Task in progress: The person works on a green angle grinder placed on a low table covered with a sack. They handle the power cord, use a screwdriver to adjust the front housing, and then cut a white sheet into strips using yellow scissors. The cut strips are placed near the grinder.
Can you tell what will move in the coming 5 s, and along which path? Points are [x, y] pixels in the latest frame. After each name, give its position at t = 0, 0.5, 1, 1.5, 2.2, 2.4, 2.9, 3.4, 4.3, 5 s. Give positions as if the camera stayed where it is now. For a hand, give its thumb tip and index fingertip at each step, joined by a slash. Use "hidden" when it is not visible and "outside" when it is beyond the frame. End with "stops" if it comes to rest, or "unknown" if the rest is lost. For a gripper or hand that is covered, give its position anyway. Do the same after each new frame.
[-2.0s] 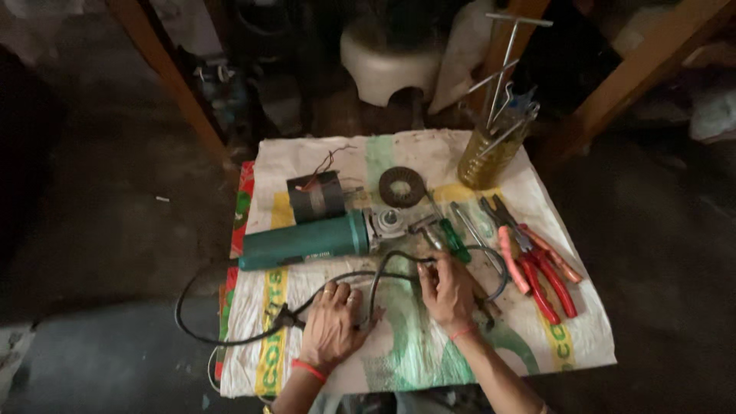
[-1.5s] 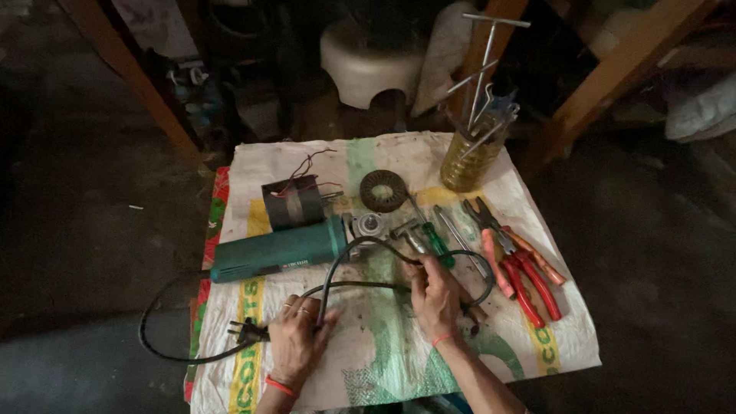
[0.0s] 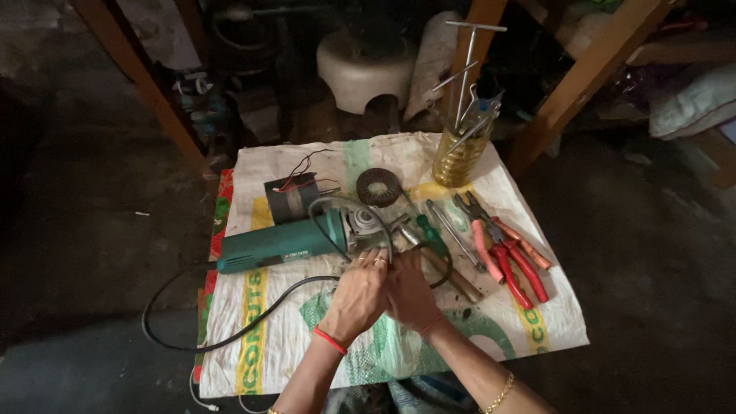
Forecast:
black power cord with plug: [351, 259] [337, 277] [357, 294] [359, 307] [350, 278] [351, 280] [366, 304] [389, 296] [346, 225] [329, 244]
left hand: [385, 274]/[383, 247] [351, 294]/[330, 290] [367, 277]/[374, 295] [384, 388]/[341, 367] [369, 304]/[366, 302] [373, 304]/[369, 302] [392, 307]/[389, 296] [357, 278]/[306, 232] [263, 210]/[323, 188] [320, 196]/[334, 175]
right hand: [375, 288]/[380, 267] [388, 261]/[399, 238] [390, 271]/[391, 256] [456, 242]/[454, 231] [389, 267]/[409, 263] [390, 264]/[387, 286] [400, 261]/[392, 272] [433, 273]/[423, 282] [378, 295]/[378, 299] [361, 293]/[364, 312]

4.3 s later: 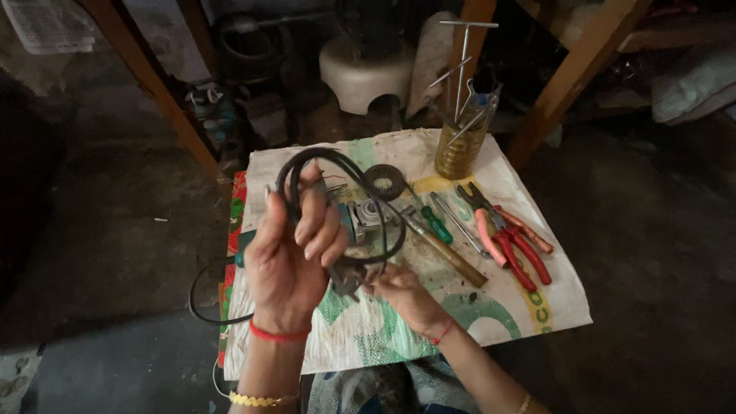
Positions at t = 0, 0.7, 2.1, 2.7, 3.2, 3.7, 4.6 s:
black power cord with plug: [342, 213] [328, 233] [357, 286] [226, 197] [356, 272] [374, 260] [361, 219]
left hand: [262, 196]/[314, 174] [315, 186]/[327, 167] [325, 304]/[348, 309] [221, 184]/[215, 201] [355, 222]/[344, 229] [358, 232]/[339, 228] [333, 199]/[337, 178]
right hand: [377, 281]/[377, 286] [361, 281]/[365, 299] [410, 265]/[404, 271] [402, 270]/[402, 273] [373, 296]/[377, 250] [389, 269]/[379, 242] [393, 199]/[390, 191]

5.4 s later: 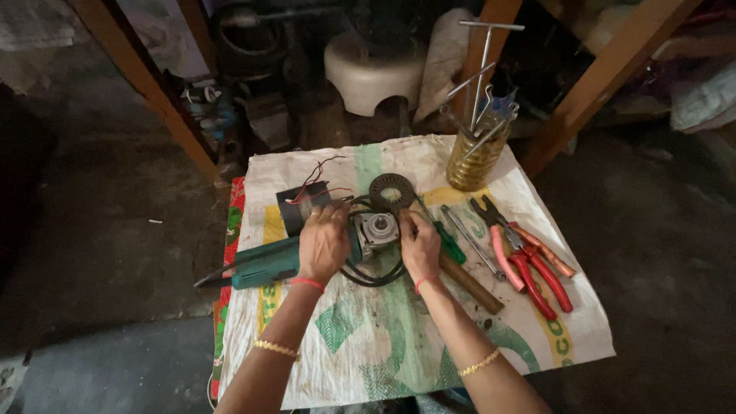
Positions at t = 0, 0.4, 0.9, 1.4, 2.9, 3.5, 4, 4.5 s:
black power cord with plug: [371, 247] [374, 247] [378, 253] [370, 261] [355, 279] [334, 257] stops
left hand: [343, 223]/[349, 208] [372, 271]/[348, 205] [371, 259]/[350, 207] [365, 262]/[350, 209] [361, 268]/[357, 225] [333, 278]/[325, 223] [374, 293]/[344, 245] [377, 291]/[351, 252]
right hand: [404, 215]/[403, 211] [405, 219]/[404, 210] [401, 212]/[405, 218] [398, 253]/[401, 223] [371, 279]/[386, 267] [377, 290]/[390, 266] [440, 231]/[452, 223] [449, 238]/[461, 232]

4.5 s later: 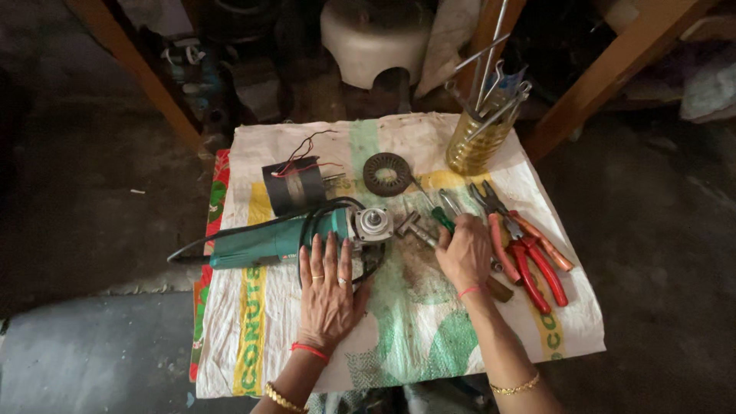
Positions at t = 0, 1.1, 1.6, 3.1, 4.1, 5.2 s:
green-handled screwdriver: [438, 214] [414, 219] [431, 209] [447, 230] stops
left hand: [369, 281]/[343, 240] [365, 282]/[345, 237] [365, 280]/[344, 235] [365, 278]/[346, 234] [366, 278]/[339, 233] [362, 253]/[328, 224]
right hand: [446, 229]/[459, 223] [437, 192]/[454, 171] [456, 184]/[470, 167] [369, 219]/[369, 211] [367, 235]/[372, 204] [359, 250]/[365, 203]

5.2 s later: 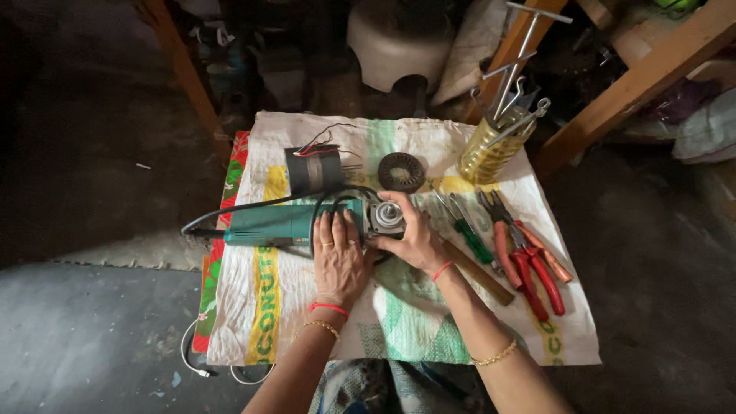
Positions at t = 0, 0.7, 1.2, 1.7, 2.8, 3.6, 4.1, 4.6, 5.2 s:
small hammer with wooden handle: [465, 263] [465, 263] [465, 263] [465, 263] [465, 263] [450, 263] [434, 266] [444, 265] [443, 262]
right hand: [371, 240]/[381, 195] [376, 227]/[382, 203] [370, 227]/[384, 202] [374, 231]/[376, 203] [435, 230]/[454, 204] [447, 258]/[440, 265] [433, 250]/[418, 259] [447, 241]/[430, 255] [448, 242]/[432, 252]

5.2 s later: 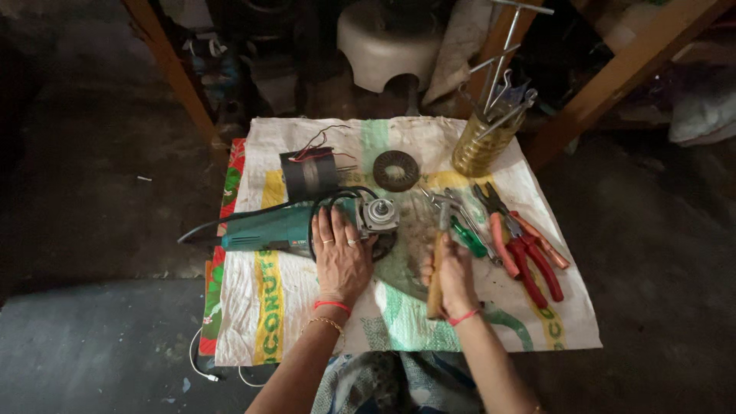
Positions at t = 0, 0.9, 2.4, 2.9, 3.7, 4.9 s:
small hammer with wooden handle: [439, 252] [432, 263] [419, 255] [438, 240] [454, 230] [454, 230]
black motor stator with wires: [309, 174] [309, 174] [309, 174] [309, 174] [309, 174] [315, 157]
left hand: [373, 237]/[342, 213] [370, 234]/[342, 214] [367, 232]/[339, 211] [364, 233]/[338, 215] [338, 233]/[304, 205] [316, 172]/[311, 137]
right hand: [445, 233]/[431, 244] [439, 245]/[426, 260] [419, 237]/[410, 253] [432, 219]/[421, 236] [442, 233]/[452, 215] [428, 234]/[436, 216]

